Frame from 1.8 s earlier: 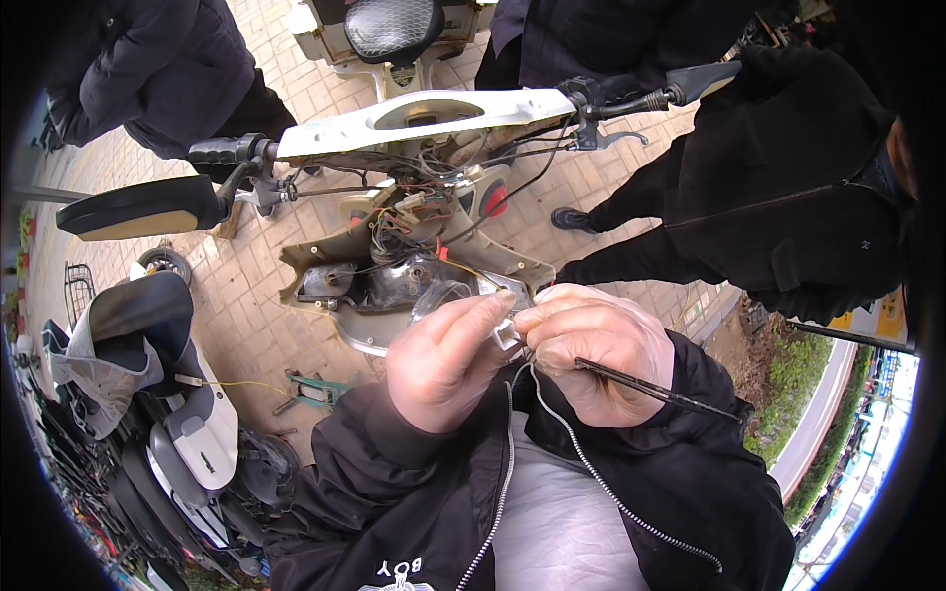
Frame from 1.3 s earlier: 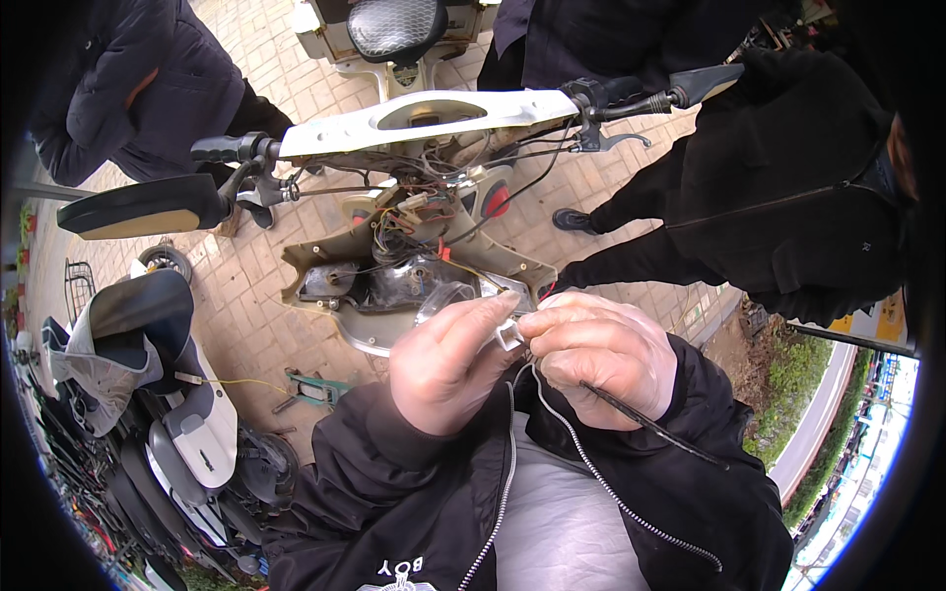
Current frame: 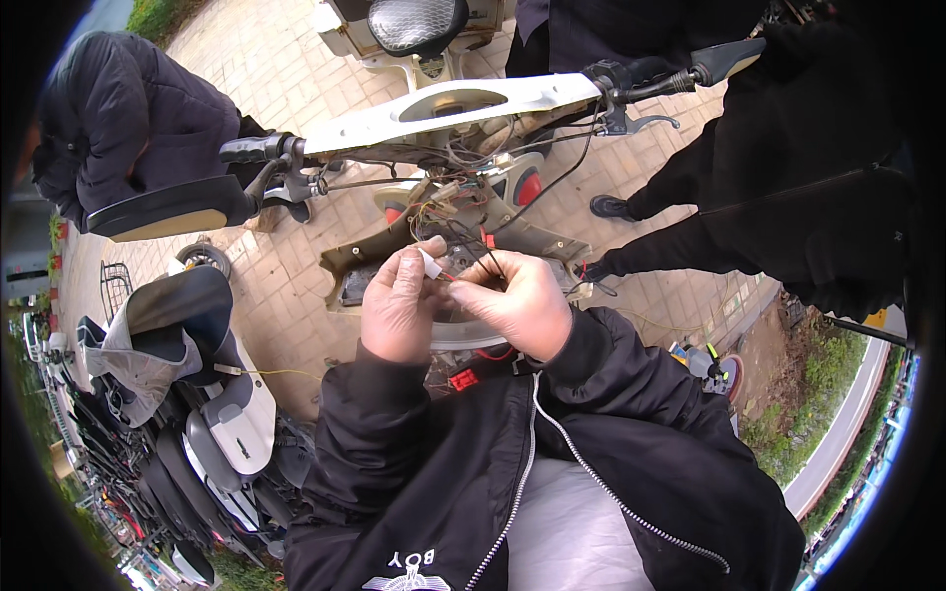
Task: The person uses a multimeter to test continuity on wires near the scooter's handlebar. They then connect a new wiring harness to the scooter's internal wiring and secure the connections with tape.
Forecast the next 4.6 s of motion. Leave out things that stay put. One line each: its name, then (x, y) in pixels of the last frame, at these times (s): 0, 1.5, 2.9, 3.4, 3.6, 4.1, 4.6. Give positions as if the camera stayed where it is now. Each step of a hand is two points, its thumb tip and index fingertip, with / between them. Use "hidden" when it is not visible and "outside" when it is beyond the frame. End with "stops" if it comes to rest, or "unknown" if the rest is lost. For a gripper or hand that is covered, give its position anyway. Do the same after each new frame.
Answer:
oval instrument panel with wires and white plug: (461, 319) (473, 302) (476, 310) (479, 312) (483, 313) (468, 314) (462, 313)
black loop-handled snips: (482, 257) (530, 228) (567, 309) (565, 262) (557, 249) (502, 307) (510, 286)
left hand: (406, 251)/(434, 245) (434, 272)/(443, 257) (432, 273)/(450, 265) (446, 277)/(461, 279) (452, 279)/(467, 278) (434, 265)/(450, 260) (418, 263)/(442, 248)
right hand: (456, 292)/(464, 289) (500, 256)/(503, 250) (507, 302)/(512, 288) (516, 270)/(518, 259) (517, 263)/(520, 251) (503, 304)/(492, 288) (475, 306)/(480, 306)

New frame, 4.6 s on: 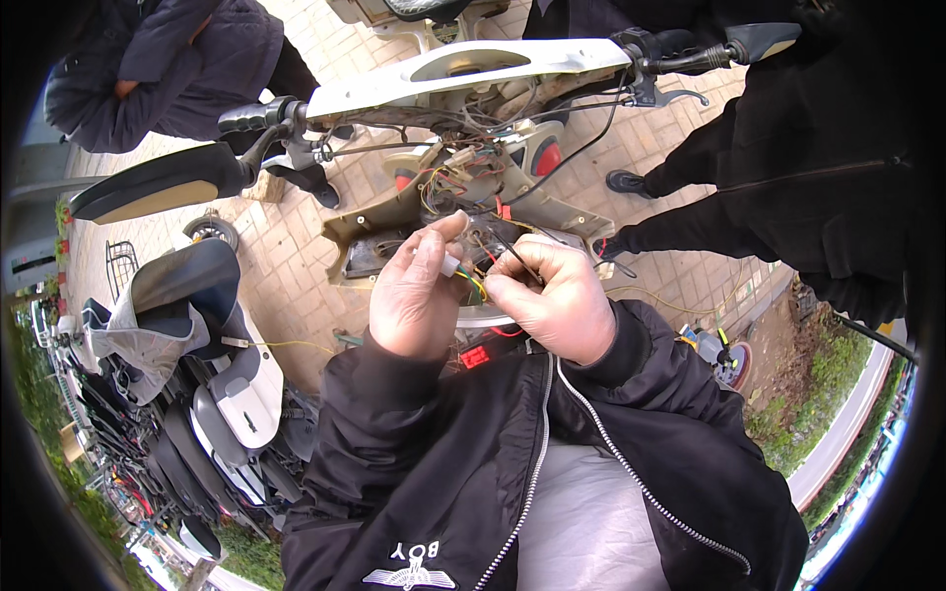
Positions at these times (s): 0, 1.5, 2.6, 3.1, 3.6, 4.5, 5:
oval instrument panel with wires and white plug: (476, 290) (489, 295) (490, 308) (493, 313) (493, 315) (475, 302) (475, 306)
black loop-handled snips: (529, 262) (536, 230) (539, 267) (538, 283) (535, 278) (522, 299) (496, 268)
left hand: (430, 235)/(456, 218) (465, 245)/(477, 221) (489, 271)/(497, 251) (491, 266)/(497, 251) unknown
right hand: (491, 282)/(496, 282) (500, 271)/(492, 267) (497, 285)/(510, 292) (495, 289)/(511, 292) (500, 283)/(515, 286) (500, 306)/(502, 306) (495, 295)/(495, 300)

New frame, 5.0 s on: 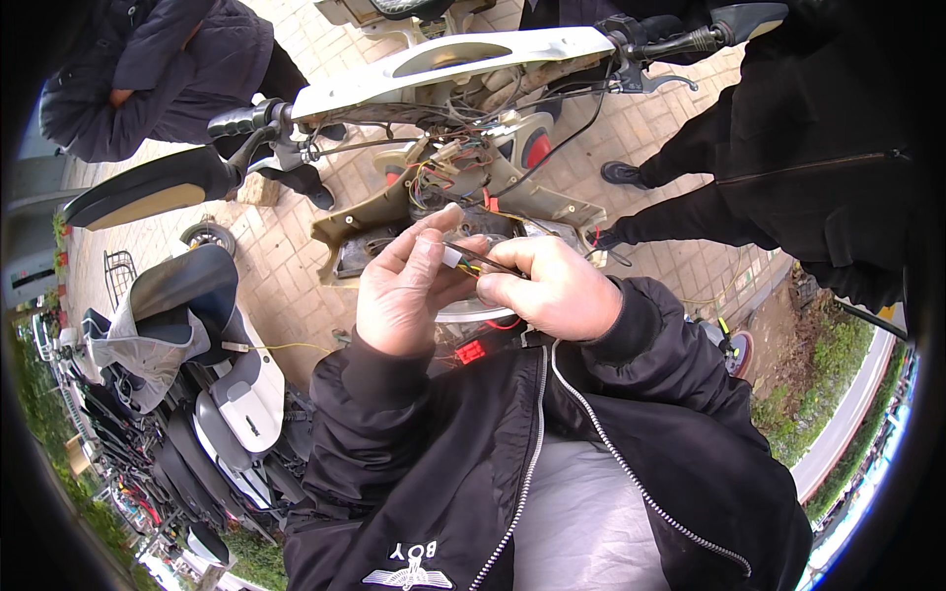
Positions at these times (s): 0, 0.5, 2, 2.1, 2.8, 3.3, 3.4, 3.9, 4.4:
oval instrument panel with wires and white plug: (464, 300) (482, 294) (454, 260) (456, 258) (512, 284) (515, 269) (517, 266) (519, 255) (555, 286)
black loop-handled snips: (485, 262) (493, 251) (526, 125) (526, 124) (526, 126) (531, 124) (531, 126) (544, 129) (596, 186)
scooter wiring harness with beige connector: (495, 127) (495, 127) (497, 164) (496, 163) (501, 164) (509, 155) (510, 157) (513, 158) (509, 148)
left hand: (431, 231)/(452, 214) (463, 242)/(465, 208) (520, 298)/(522, 257) (518, 301)/(520, 254) (506, 276)/(494, 230) (498, 274)/(488, 233) (498, 277)/(488, 236) (502, 273)/(494, 233) (546, 283)/(545, 242)
right hand: (484, 288)/(485, 293) (480, 267)/(482, 279) (506, 165)/(502, 157) (506, 164)/(501, 155) (509, 164)/(498, 151) (515, 157)/(508, 148) (515, 158)/(508, 152) (523, 160)/(509, 154) (551, 205)/(529, 193)

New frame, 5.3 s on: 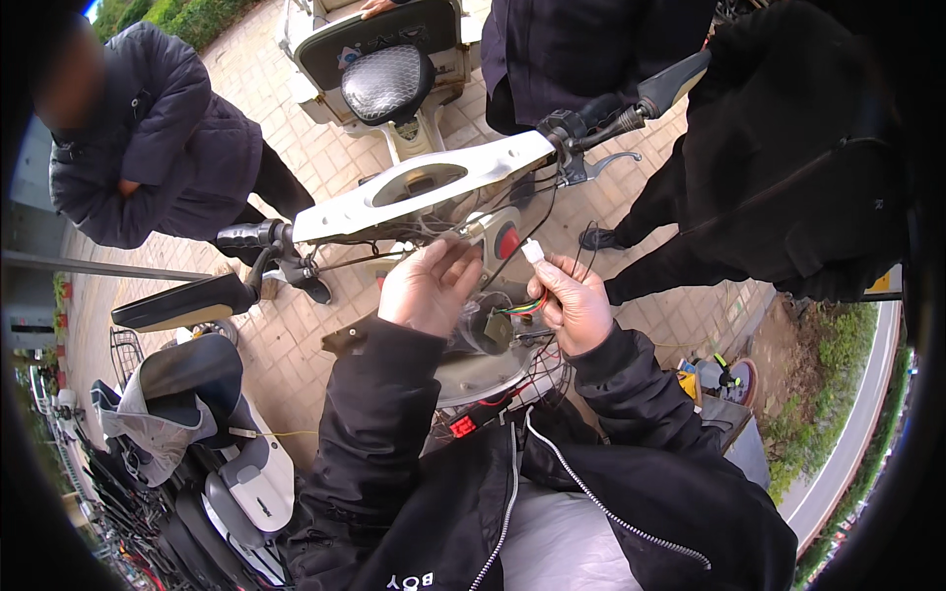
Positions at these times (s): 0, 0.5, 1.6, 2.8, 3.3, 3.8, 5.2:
oval instrument panel with wires and white plug: (485, 324) (491, 315) (480, 329) (500, 335) (520, 327) (525, 331) hidden
black loop-handled snips: (582, 263) (597, 259) (598, 268) (551, 237) (561, 246) hidden hidden
scooter wiring harness with beige connector: (467, 236) (471, 231) (464, 245) (472, 270) (491, 279) hidden hidden
left hand: (441, 242)/(451, 239) (442, 235)/(462, 235) (450, 250)/(448, 251) (482, 276)/(462, 264) (497, 282)/(481, 272) (494, 298)/(496, 290) (428, 332)/(445, 320)
right hand: (545, 264)/(537, 263) (555, 264)/(543, 259) (552, 284)/(535, 279) (519, 255)/(512, 258) (526, 263)/(519, 257) (535, 276)/(528, 273) (553, 338)/(546, 325)

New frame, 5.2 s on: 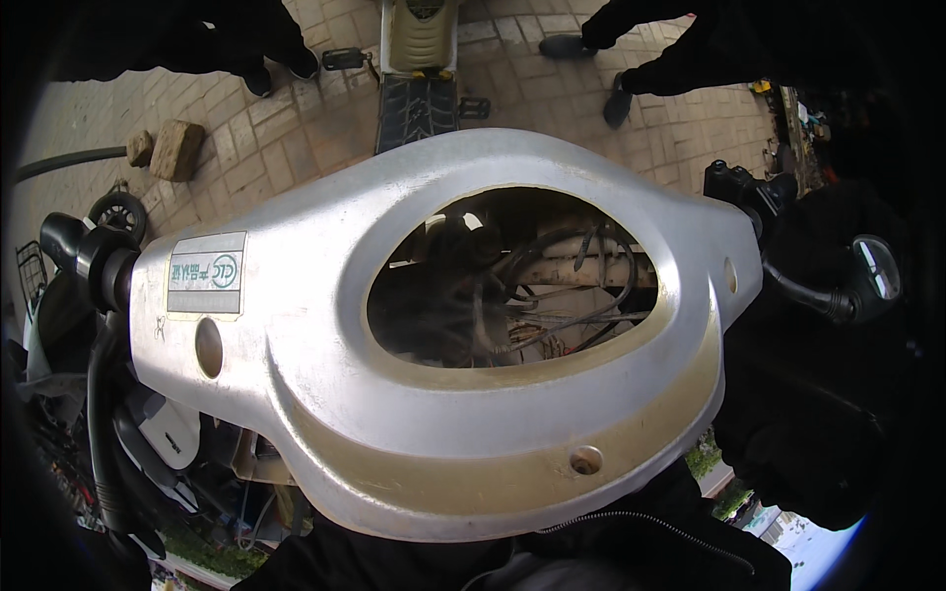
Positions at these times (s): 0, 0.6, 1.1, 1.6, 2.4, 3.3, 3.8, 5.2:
oval instrument panel with wires and white plug: hidden hidden hidden (553, 468) (521, 471) (519, 469) (525, 466) (550, 445)
black loop-handled snips: hidden hidden (645, 466) (653, 400) (621, 366) (619, 350) (609, 345) (653, 371)
scooter wiring harness with beige connector: hidden hidden hidden hidden (515, 346) (499, 338) (508, 339) (529, 295)
left hand: (406, 411)/(426, 371) (400, 411)/(422, 371) (446, 432)/(459, 389) (532, 393)/(521, 361) (501, 365)/(514, 339) (492, 343)/(510, 337) (495, 346)/(509, 334) (536, 459)/(529, 386)
right hand: (568, 440)/(562, 413) (574, 432)/(555, 402) (578, 448)/(559, 407) (600, 398)/(574, 366) (572, 389)/(562, 384) (570, 383)/(556, 372) (544, 374)/(540, 368) (603, 425)/(592, 356)

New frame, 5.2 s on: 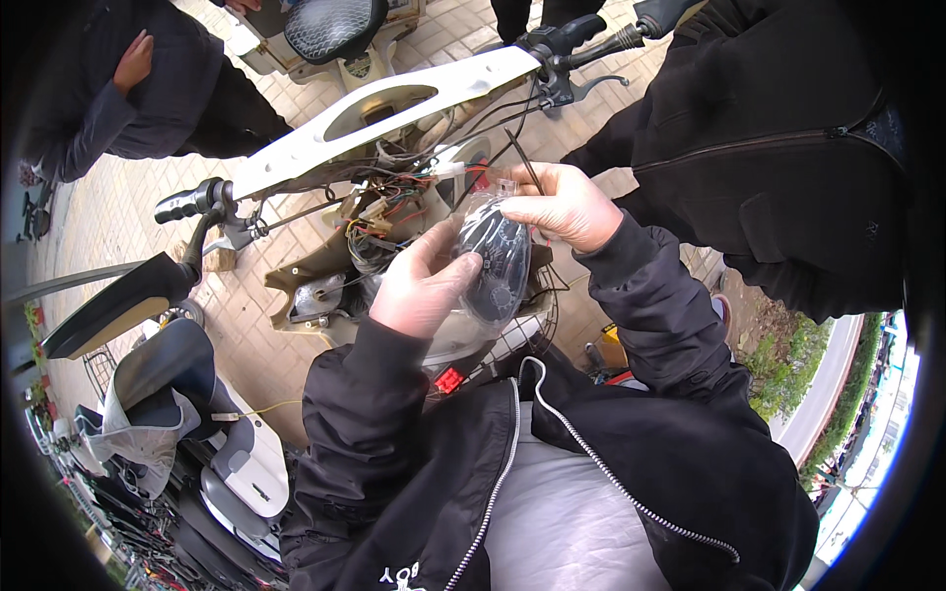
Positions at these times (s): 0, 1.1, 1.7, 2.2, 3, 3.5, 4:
oval instrument panel with wires and white plug: (492, 254) (505, 240) (518, 235) (522, 232) stops
black loop-handled snips: (525, 163) (599, 45) (497, 25) (487, 27) hidden hidden hidden
left hand: (474, 255)/(463, 222) (476, 227)/(477, 206) (490, 231)/(487, 214) stops
right hand: (503, 205)/(487, 180) (588, 63)/(578, 42) (523, 30)/(497, 18) (515, 34)/(497, 22) (513, 36)/(500, 14) (517, 32)/(510, 10) (518, 29)/(499, 8)

